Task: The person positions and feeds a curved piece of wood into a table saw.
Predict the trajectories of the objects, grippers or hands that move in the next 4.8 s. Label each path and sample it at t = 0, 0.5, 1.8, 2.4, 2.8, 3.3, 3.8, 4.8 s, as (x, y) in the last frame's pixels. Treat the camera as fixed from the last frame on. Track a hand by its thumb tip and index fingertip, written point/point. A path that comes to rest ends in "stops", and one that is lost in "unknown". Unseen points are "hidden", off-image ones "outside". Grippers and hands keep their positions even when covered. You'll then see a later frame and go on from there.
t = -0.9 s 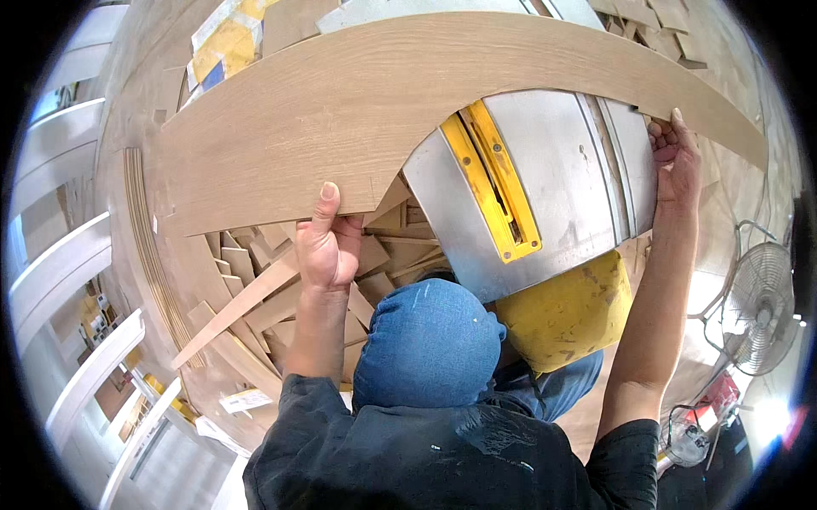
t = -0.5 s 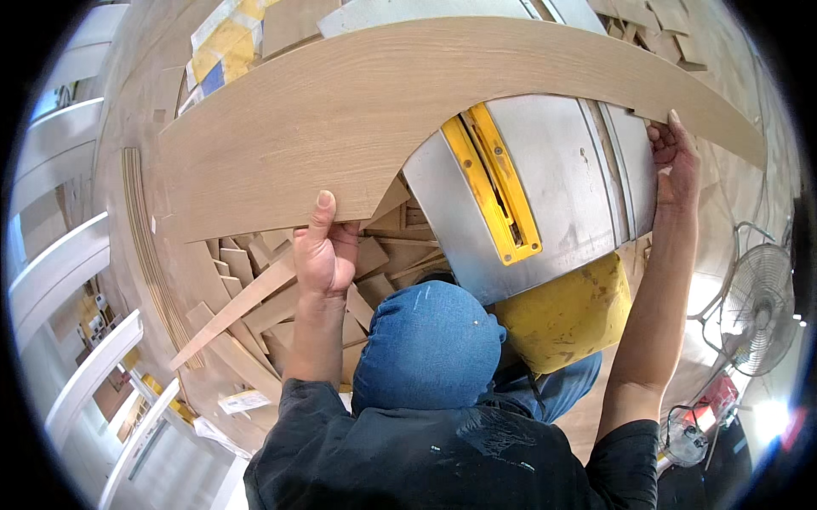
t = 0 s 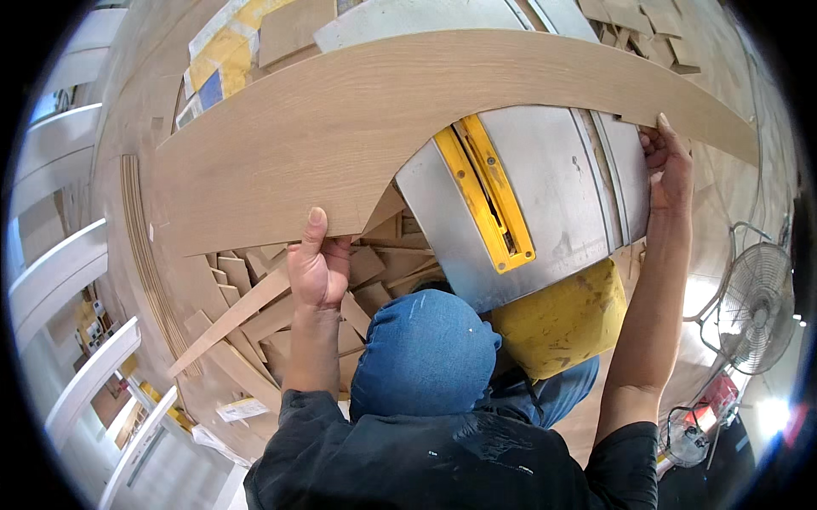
left hand: (312, 213)/(311, 194) (294, 220)/(296, 199) (302, 213)/(303, 194) (270, 237)/(272, 215) (285, 232)/(286, 211) (293, 227)/(295, 208) (305, 212)/(305, 194) (306, 214)/(307, 195)
right hand: (661, 117)/(649, 120) (653, 115)/(646, 118) (663, 118)/(656, 124) (642, 108)/(635, 115) (656, 112)/(646, 113) (663, 114)/(656, 116) (673, 124)/(663, 119) (669, 125)/(661, 119)

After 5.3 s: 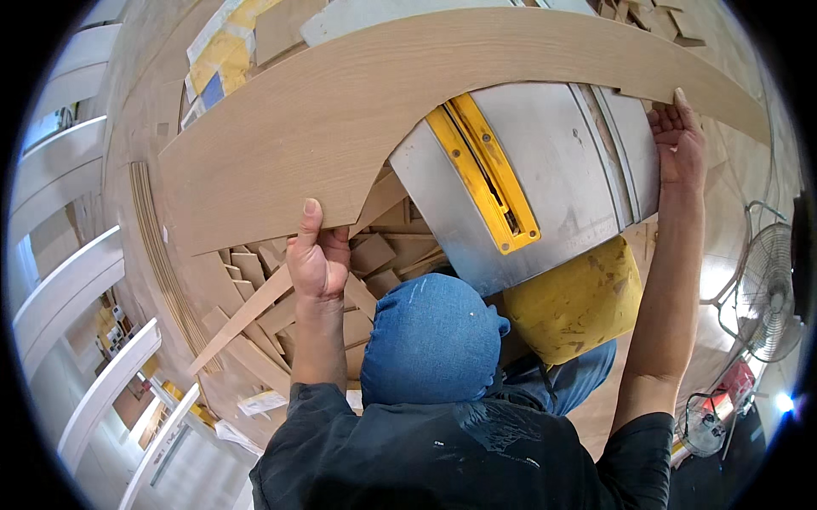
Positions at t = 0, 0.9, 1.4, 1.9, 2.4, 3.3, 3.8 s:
long wood panel with curved cutout: (403, 69) (367, 71) (370, 23) (407, 12) (436, 2) (183, 163) hidden
left hand: (303, 206)/(304, 188) (284, 186)/(291, 166) (293, 116)/(299, 103) (294, 97)/(301, 87) (366, 177)/(377, 188) (203, 297)/(210, 311) outside/(238, 481)
right hand: (677, 94)/(669, 96) (668, 87)/(660, 88) (681, 75)/(669, 74) (680, 72)/(667, 71) (653, 19)/(639, 28) outside (695, 473)/(717, 412)

